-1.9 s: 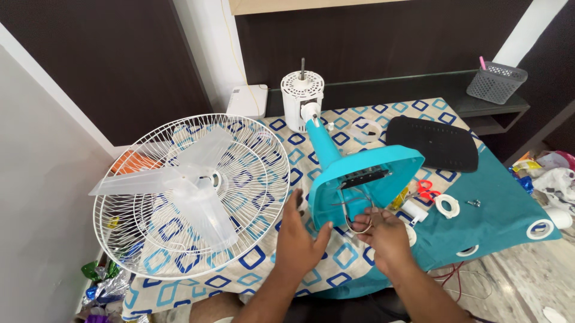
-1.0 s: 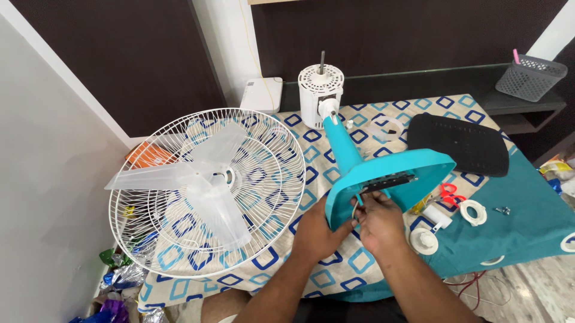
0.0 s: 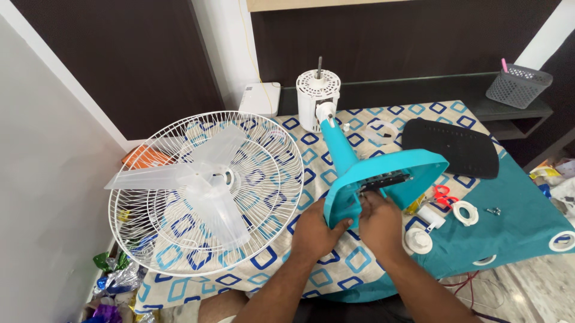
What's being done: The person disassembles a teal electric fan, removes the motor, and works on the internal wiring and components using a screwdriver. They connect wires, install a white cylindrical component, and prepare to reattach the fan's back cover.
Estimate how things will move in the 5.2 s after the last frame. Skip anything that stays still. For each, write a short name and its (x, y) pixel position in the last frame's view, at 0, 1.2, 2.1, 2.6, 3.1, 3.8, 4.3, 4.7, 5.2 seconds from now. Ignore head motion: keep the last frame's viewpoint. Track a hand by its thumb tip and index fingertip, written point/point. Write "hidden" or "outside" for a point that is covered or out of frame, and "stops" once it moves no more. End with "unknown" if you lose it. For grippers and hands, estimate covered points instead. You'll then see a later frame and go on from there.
right hand: (363, 200)/(361, 192) (355, 208)/(365, 197) (351, 218)/(358, 193) (364, 216)/(370, 211) (363, 203)/(363, 200) (355, 193)/(353, 190) (354, 198)/(352, 193) (354, 199)/(351, 195) (349, 215)/(348, 201)

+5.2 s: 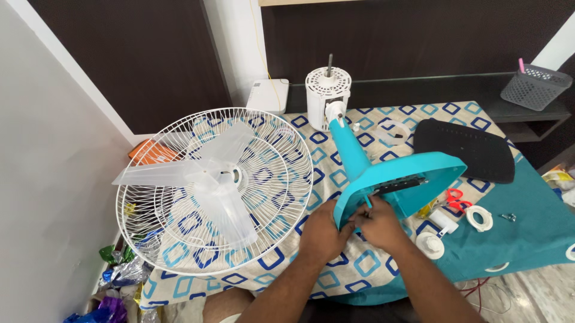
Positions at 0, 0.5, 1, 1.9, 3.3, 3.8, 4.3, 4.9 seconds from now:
white cylindrical capacitor: (444, 221) (444, 221) (444, 221) (444, 221) (459, 226) (395, 250) (350, 264) (368, 267)
left hand: (354, 226)/(347, 212) (358, 225)/(347, 210) (356, 224)/(346, 212) (360, 224)/(328, 192) (425, 283)/(443, 243) (381, 261)/(381, 247) (349, 270)/(342, 262) (366, 277)/(358, 269)
right hand: (358, 218)/(356, 203) (363, 203)/(361, 200) (360, 213)/(360, 191) (382, 242)/(376, 231) (450, 232)/(461, 217) (394, 264)/(394, 240) (382, 259)/(380, 245) (422, 261)/(426, 252)

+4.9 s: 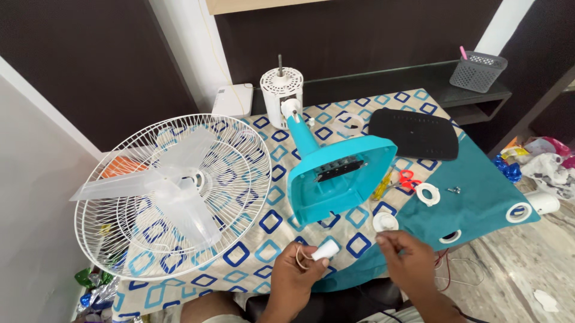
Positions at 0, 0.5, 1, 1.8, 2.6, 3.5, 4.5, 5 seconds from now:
white cylindrical capacitor: (326, 250) (301, 272) (279, 265) (337, 245) (350, 232) (373, 229) (339, 223) (340, 213)
left hand: (326, 260)/(319, 254) (289, 269)/(288, 271) (254, 270)/(258, 266) (331, 257)/(332, 238) (352, 245)/(347, 230) (372, 243)/(369, 224) (340, 237)/(335, 223) (326, 213)/(337, 219)
right hand: (378, 239)/(381, 230) (294, 284)/(289, 263) (291, 269)/(294, 261) (357, 243)/(353, 236) (448, 206)/(459, 202) (466, 197)/(467, 200) (360, 222)/(353, 219) (355, 215)/(347, 214)

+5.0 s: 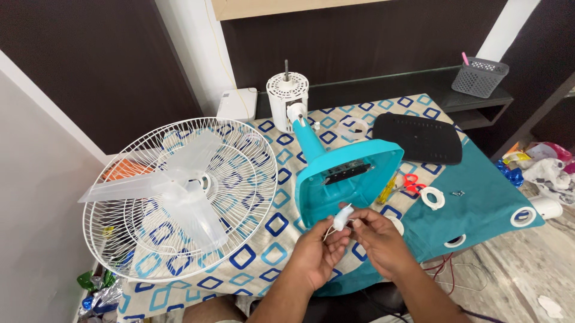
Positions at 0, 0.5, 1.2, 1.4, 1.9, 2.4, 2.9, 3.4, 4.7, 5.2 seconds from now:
white cylindrical capacitor: (342, 218) (352, 208) (340, 199) (339, 196) (343, 201) (343, 204) (351, 218) (342, 210) (327, 205) (324, 204)
left hand: (329, 218)/(340, 225) (335, 225)/(338, 217) (344, 199)/(348, 200) (342, 198)/(345, 201) (348, 200)/(351, 202) (345, 204)/(348, 206) (344, 207)/(353, 220) (336, 207)/(348, 215) (332, 207)/(334, 199) (330, 205)/(336, 202)
right hand: (357, 220)/(350, 219) (369, 210)/(363, 206) (364, 206)/(357, 202) (367, 205)/(361, 202) (363, 203)/(359, 197) (362, 205)/(357, 200) (369, 206)/(363, 204) (355, 208)/(349, 203) (332, 207)/(333, 203) (329, 207)/(329, 196)

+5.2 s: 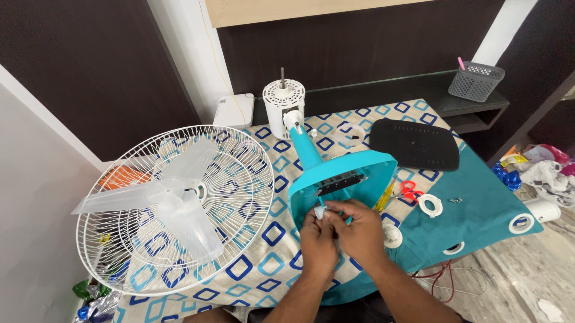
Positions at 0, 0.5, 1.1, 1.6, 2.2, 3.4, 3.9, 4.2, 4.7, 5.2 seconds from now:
yellow-handled screwdriver: (385, 197) (385, 197) (385, 197) (385, 197) (384, 195) (344, 245) (342, 244) (343, 243) (337, 235) (337, 252)
right hand: (326, 214)/(326, 203) (328, 210)/(320, 202) (330, 214)/(323, 199) (376, 195)/(385, 190) (383, 206)/(385, 194) (349, 247)/(350, 236) (348, 245)/(348, 235) (348, 245)/(348, 235) (342, 239)/(346, 242) (340, 235)/(335, 243)

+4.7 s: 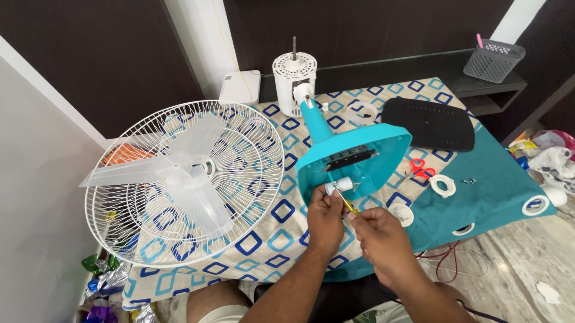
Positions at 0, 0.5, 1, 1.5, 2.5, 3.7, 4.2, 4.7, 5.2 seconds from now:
yellow-handled screwdriver: (352, 209) (352, 225) (348, 217) (347, 216) (352, 221) (349, 218) (347, 219) (345, 215) (348, 221)
left hand: (337, 190)/(341, 190) (336, 191)/(339, 190) (337, 191)/(340, 192) (336, 192)/(340, 192) (340, 207)/(331, 196) (339, 190)/(322, 182) stops
right hand: (354, 215)/(356, 219) (351, 211)/(345, 220) stops

